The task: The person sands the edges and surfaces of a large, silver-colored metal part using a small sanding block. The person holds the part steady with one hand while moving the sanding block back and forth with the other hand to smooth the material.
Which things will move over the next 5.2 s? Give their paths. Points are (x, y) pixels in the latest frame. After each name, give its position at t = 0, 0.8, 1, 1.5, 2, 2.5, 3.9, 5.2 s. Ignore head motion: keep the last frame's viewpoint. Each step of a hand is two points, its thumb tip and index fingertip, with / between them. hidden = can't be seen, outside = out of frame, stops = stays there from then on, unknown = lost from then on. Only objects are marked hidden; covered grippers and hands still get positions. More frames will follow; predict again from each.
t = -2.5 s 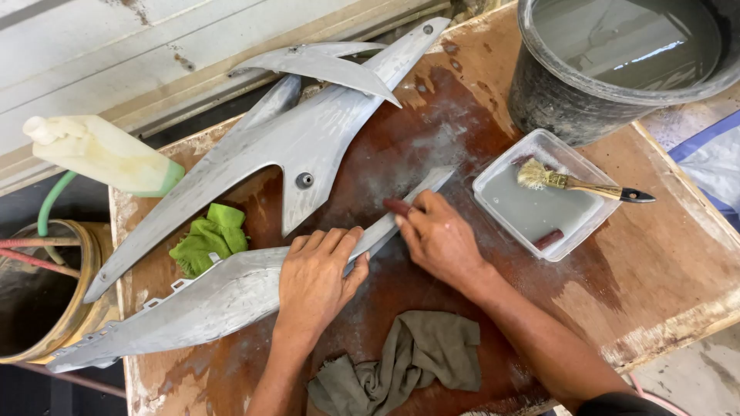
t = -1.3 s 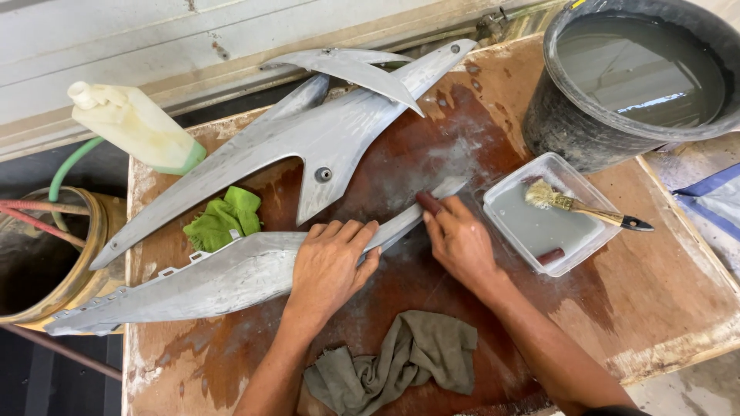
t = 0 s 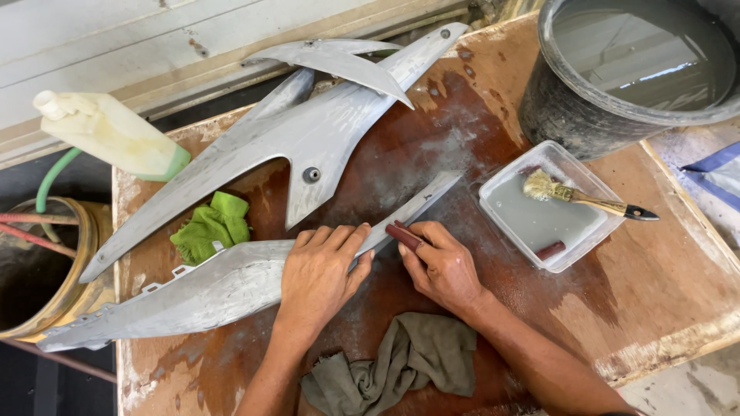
long silver-gray fairing panel with tabs: (249, 281) (262, 273) (263, 273) (263, 273) (259, 277) (256, 279) (244, 278) (251, 280)
small maroon sanding block: (405, 237) (430, 210) (440, 203) (426, 214) (428, 215) (417, 228) (388, 239) (452, 180)
right hand: (402, 243)/(400, 246) (430, 221)/(429, 213) (438, 214)/(434, 198) (420, 223)/(422, 223) (424, 223)/(426, 226) (413, 238)/(415, 239) (384, 250)/(386, 253) (444, 192)/(455, 209)

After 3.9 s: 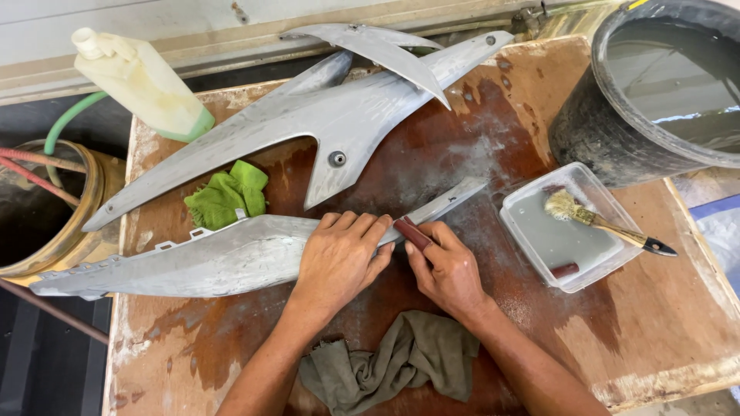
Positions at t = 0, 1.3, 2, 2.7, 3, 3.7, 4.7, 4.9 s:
long silver-gray fairing panel with tabs: (266, 251) (274, 253) (271, 253) (251, 255) (238, 261) stops
small maroon sanding block: (413, 233) (480, 186) (431, 232) (424, 232) (422, 232) (404, 238) (393, 235) (410, 232)
left hand: (388, 244)/(388, 221) (394, 243)/(391, 223) (393, 244)/(392, 224) (371, 254)/(371, 216) (316, 235)/(312, 221) (315, 213)/(308, 227) stops
right hand: (407, 243)/(407, 248) (470, 196)/(477, 215) (425, 245)/(429, 254) (417, 241)/(418, 248) (414, 240)/(416, 251) (395, 247)/(399, 257) (385, 246)/(404, 269) (403, 243)/(418, 269)

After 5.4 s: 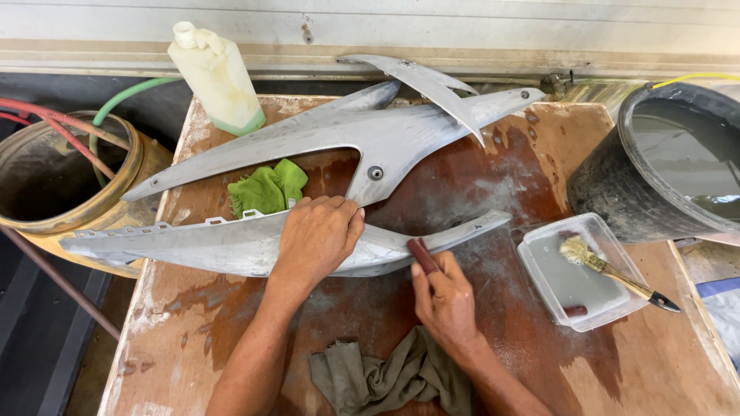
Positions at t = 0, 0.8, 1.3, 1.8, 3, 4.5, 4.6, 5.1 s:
small maroon sanding block: (422, 255) (421, 260) (448, 247) (442, 247) (453, 241) stops
left hand: (355, 211)/(346, 219) (356, 211)/(345, 218) (354, 210)/(343, 220) (357, 211)/(345, 225) (357, 214)/(346, 226) (349, 216)/(325, 217) stops
right hand: (414, 268)/(413, 260) (412, 272)/(412, 252) (441, 259)/(441, 258) (435, 255)/(438, 273) (446, 248)/(456, 279) (451, 247)/(452, 269) stops

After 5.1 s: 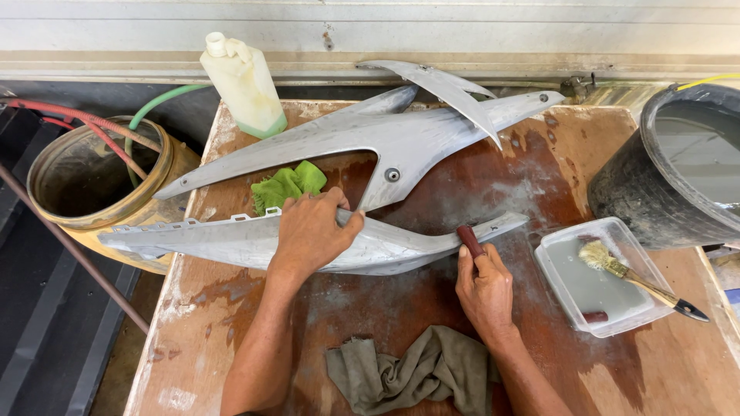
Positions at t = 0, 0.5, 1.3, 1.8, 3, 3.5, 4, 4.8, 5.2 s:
small maroon sanding block: (469, 242) (469, 241) (452, 243) (432, 253) (411, 262) (396, 263) (407, 265) (412, 255) (409, 248)
left hand: (359, 215)/(341, 218) (314, 205)/(329, 197) (354, 224)/(347, 218) (354, 224)/(347, 217) (355, 223)/(349, 216) (351, 220)/(346, 220) (348, 216)/(344, 221) (346, 211)/(342, 216) (340, 209)/(335, 214)
right hand: (464, 248)/(465, 268) (461, 248)/(463, 273) (443, 252)/(446, 269) (426, 267)/(425, 271) (404, 275)/(405, 248) (391, 277)/(394, 261) (401, 278)/(401, 268) (407, 268)/(407, 258) (402, 261)/(405, 254)

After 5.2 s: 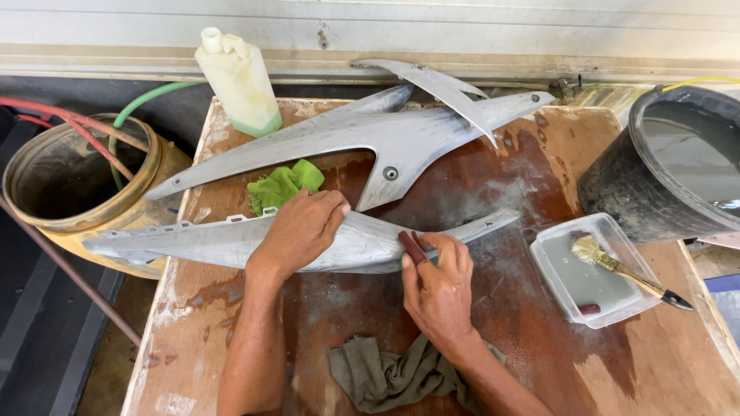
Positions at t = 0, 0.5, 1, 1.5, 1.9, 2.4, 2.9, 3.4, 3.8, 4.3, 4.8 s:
small maroon sanding block: (413, 247) (396, 241) (369, 226) (364, 224) (412, 237) (411, 239) (445, 245) (425, 250) (420, 251) (376, 246) (421, 255)
left hand: (344, 209)/(338, 215) (332, 199)/(333, 206) (328, 198)/(335, 199) (330, 197)/(336, 196) (350, 209)/(339, 214) (348, 207)/(334, 220) stops
right hand: (406, 260)/(408, 253) (389, 252)/(391, 244) (362, 238)/(365, 234) (355, 237)/(360, 234) (405, 247)/(409, 253) (403, 250)/(407, 257) (438, 255)/(440, 266) (419, 264)/(417, 263) (416, 264)/(413, 257) (371, 259)/(370, 246) (417, 271)/(413, 249)

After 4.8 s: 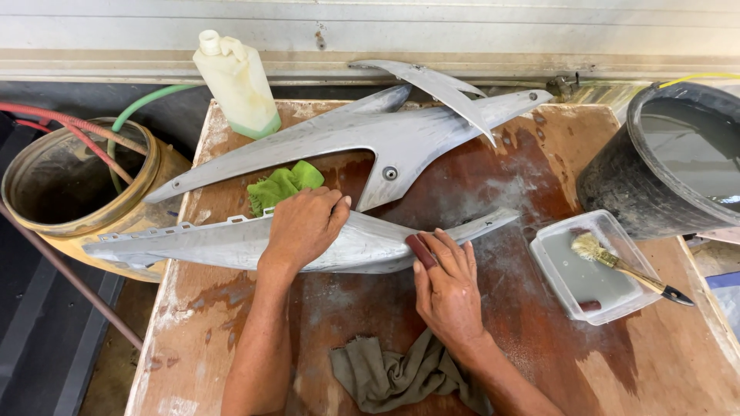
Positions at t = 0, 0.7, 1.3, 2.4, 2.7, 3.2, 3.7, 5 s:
long silver-gray fairing panel with tabs: (296, 243) (296, 242) (295, 242) (301, 240) (302, 240) (304, 240) (320, 239) (324, 238)
small maroon sanding block: (421, 251) (444, 251) (441, 250) (436, 235) (417, 226) (442, 242) (453, 241) (449, 250)
right hand: (417, 266)/(413, 244) (438, 265)/(436, 250) (435, 260)/(431, 253) (432, 244)/(431, 256) (411, 234)/(415, 250) (436, 252)/(433, 254) (447, 250)/(443, 242) (442, 260)/(440, 237)

